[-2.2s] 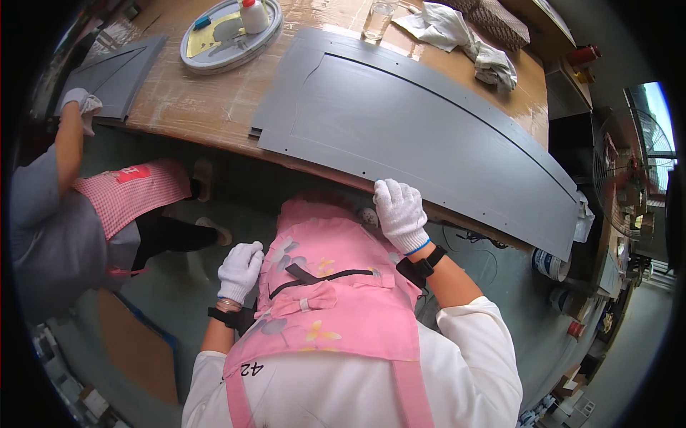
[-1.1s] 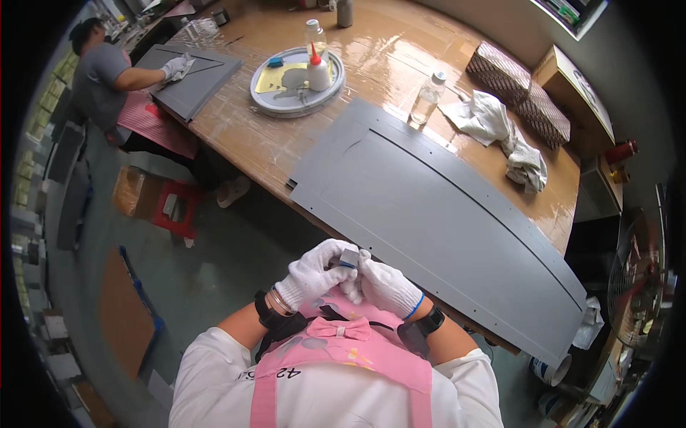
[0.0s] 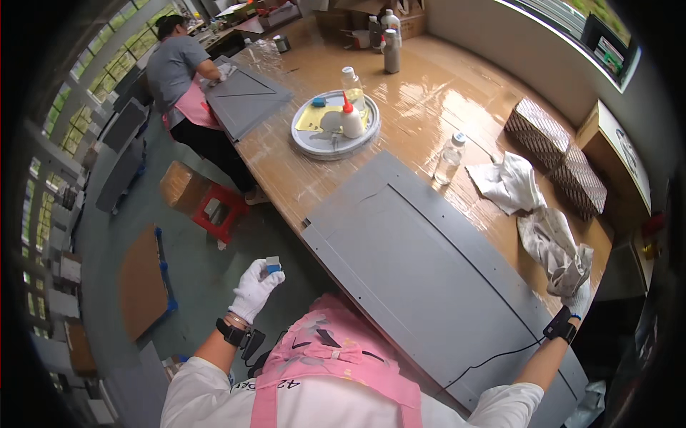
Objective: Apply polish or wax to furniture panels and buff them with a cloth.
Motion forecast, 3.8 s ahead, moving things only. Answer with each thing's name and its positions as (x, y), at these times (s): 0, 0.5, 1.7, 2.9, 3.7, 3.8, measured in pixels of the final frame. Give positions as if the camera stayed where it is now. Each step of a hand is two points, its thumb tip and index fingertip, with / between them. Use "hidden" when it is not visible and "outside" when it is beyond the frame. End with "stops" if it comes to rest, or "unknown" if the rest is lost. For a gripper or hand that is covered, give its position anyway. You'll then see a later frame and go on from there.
small blue and gray sponge block: (273, 264) (300, 216) (289, 208) (385, 281) (377, 274) (378, 275)
stained white buffing cloth: (555, 251) (460, 401) (310, 255) (432, 369) (482, 414) (478, 411)
left hand: (281, 274)/(276, 266) (302, 223)/(308, 212) (288, 210)/(300, 210) (384, 290)/(391, 280) (382, 281)/(384, 273) (383, 280)/(384, 273)
right hand: (581, 269)/(578, 257) (500, 400)/(505, 393) (292, 253)/(292, 235) (448, 375)/(460, 378) (502, 425)/outside (496, 419)/(499, 421)

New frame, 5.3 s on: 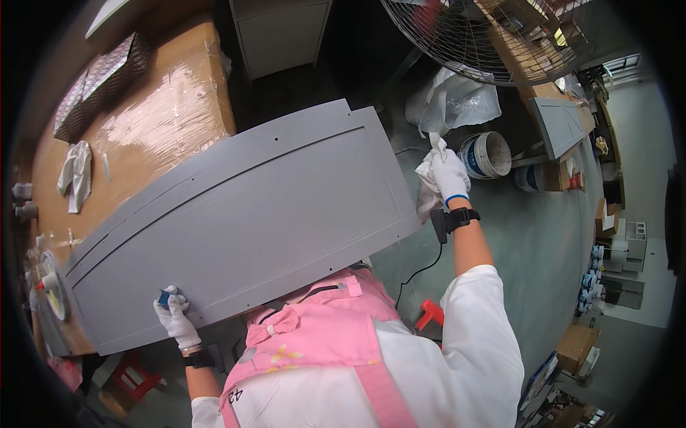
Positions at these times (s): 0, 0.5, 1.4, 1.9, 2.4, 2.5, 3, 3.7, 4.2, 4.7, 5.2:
small blue and gray sponge block: (166, 299) (172, 298) (164, 302) (108, 325) (109, 322) (109, 321) (110, 318) (95, 325) (82, 329) (83, 323) (77, 288)
stained white buffing cloth: (430, 177) (368, 118) (202, 170) (154, 200) (100, 238) (105, 234) (106, 208) (115, 147) stops
long gray furniture panel: (252, 225) (244, 234) (206, 248) (154, 259) stops
left hand: (170, 295)/(169, 292) (175, 296)/(173, 293) (168, 302)/(163, 296) (110, 322)/(109, 318) (111, 322)/(109, 317) (111, 322)/(109, 317) (113, 319)/(110, 315) (100, 329)/(94, 322) (85, 335)/(83, 326) (88, 337)/(79, 325) (109, 350)/(101, 337)
right hand: (430, 152)/(436, 154) (358, 104)/(370, 103) (166, 199)/(164, 188) (132, 228)/(124, 217) (93, 263)/(87, 256) (97, 259)/(89, 252) (96, 216)/(89, 210) (102, 324)/(94, 311) (86, 337)/(81, 321) (79, 320)/(83, 319) (73, 291)/(77, 280)

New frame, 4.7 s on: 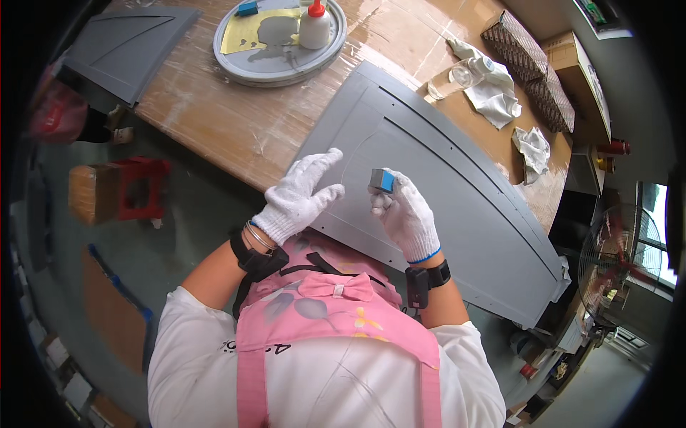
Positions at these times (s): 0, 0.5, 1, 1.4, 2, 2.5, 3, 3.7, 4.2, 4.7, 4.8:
small blue and gray sponge block: (382, 181) (402, 134) (398, 122) (401, 122) (403, 122) (395, 126) (392, 124) (383, 135) (386, 132) (376, 140) (366, 149)
left hand: (336, 187)/(335, 152) (305, 217)/(303, 188) (307, 215)/(306, 188) (311, 216)/(307, 187) (309, 216)/(308, 190) stops
right hand: (402, 180)/(383, 174) (412, 138)/(407, 130) (407, 120)/(408, 113) (410, 122)/(410, 113) (411, 122)/(411, 113) (400, 129)/(406, 114) (392, 131)/(400, 115) (383, 141)/(392, 124) (382, 139)/(395, 126) (373, 145)/(385, 130) (366, 156)/(375, 139)

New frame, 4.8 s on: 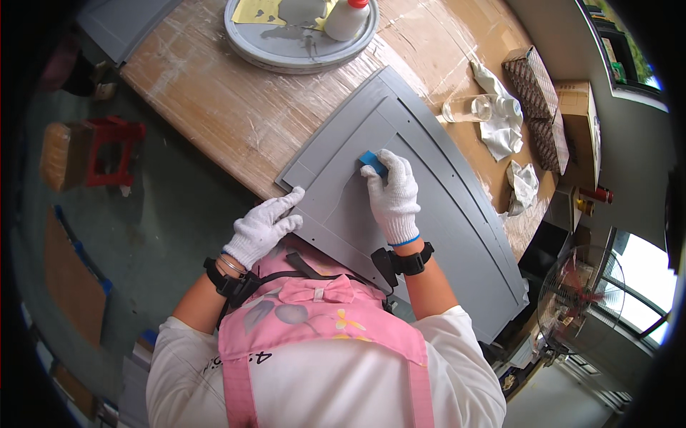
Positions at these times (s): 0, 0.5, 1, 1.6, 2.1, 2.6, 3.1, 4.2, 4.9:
small blue and gray sponge block: (372, 163) (368, 168) (368, 170) (348, 191) (336, 217) (339, 217) (337, 215) (286, 182) (254, 189)
left hand: (294, 221)/(298, 191) (295, 222)/(299, 192) (295, 222)/(300, 193) (286, 224)/(291, 203) (282, 226)/(287, 207) (281, 227)/(287, 207) (281, 227)/(285, 204) (311, 209)/(297, 162) (270, 188)/(260, 181)
right hand: (370, 169)/(384, 155) (368, 173)/(382, 157) (364, 177)/(379, 161) (345, 199)/(358, 180) (335, 226)/(345, 209) (334, 225)/(348, 207) (333, 226)/(347, 207) (312, 188)/(292, 184) (541, 186)/(549, 194)

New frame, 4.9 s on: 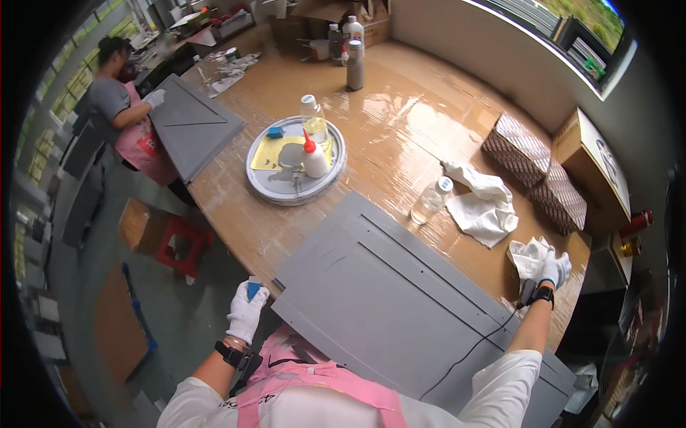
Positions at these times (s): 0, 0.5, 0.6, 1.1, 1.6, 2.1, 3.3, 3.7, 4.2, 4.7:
small blue and gray sponge block: (254, 289) (243, 305) (242, 294) (271, 288) (283, 286) (285, 283) (284, 289) (285, 289) (286, 288) (282, 283)
stained white buffing cloth: (532, 260) (515, 260) (524, 262) (389, 299) (322, 328) (357, 315) (361, 267) (373, 254) (410, 275) (328, 341)
left hand: (265, 289)/(260, 285) (252, 306)/(245, 298) (250, 297)/(242, 286) (276, 286)/(264, 270) (288, 290)/(277, 273) (291, 289)/(277, 271) (287, 295)/(279, 278) (289, 295)/(281, 278) (291, 293)/(281, 278) (287, 287)/(279, 277)
right hand: (553, 250)/(566, 253) (539, 233)/(546, 231) (541, 237)/(544, 230) (398, 285)/(392, 254) (314, 325)/(311, 313) (356, 303)/(351, 285) (357, 254)/(366, 246) (370, 244)/(376, 236) (404, 266)/(402, 254) (320, 326)/(314, 316)

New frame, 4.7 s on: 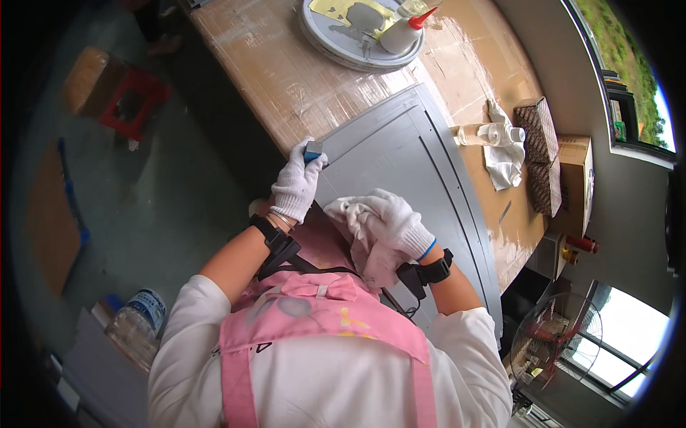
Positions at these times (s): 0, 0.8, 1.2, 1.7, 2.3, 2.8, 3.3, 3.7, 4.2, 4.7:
small blue and gray sponge block: (313, 151) (278, 141) (288, 162) (351, 206) (418, 241) (423, 249) (443, 307) (433, 312) (414, 279) (384, 247)
stained white buffing cloth: (367, 233) (491, 216) (502, 200) stops
left hand: (320, 157)/(309, 142) (291, 149)/(282, 135) (305, 170)/(302, 141) (356, 221)/(367, 182) (317, 168)/(322, 138) (362, 261)/(383, 258) (337, 178)/(352, 163) (327, 186)/(346, 157) (293, 176)/(309, 145) (308, 194)/(322, 166)
right hand: (365, 215)/(356, 201) (501, 206)/(514, 196) (475, 182)/(480, 172) (367, 205)/(345, 217) (436, 238)/(419, 224) (440, 247)/(427, 234) (456, 309)/(448, 297) (447, 316)/(434, 298) (431, 281)/(415, 264) (384, 252)/(397, 237)

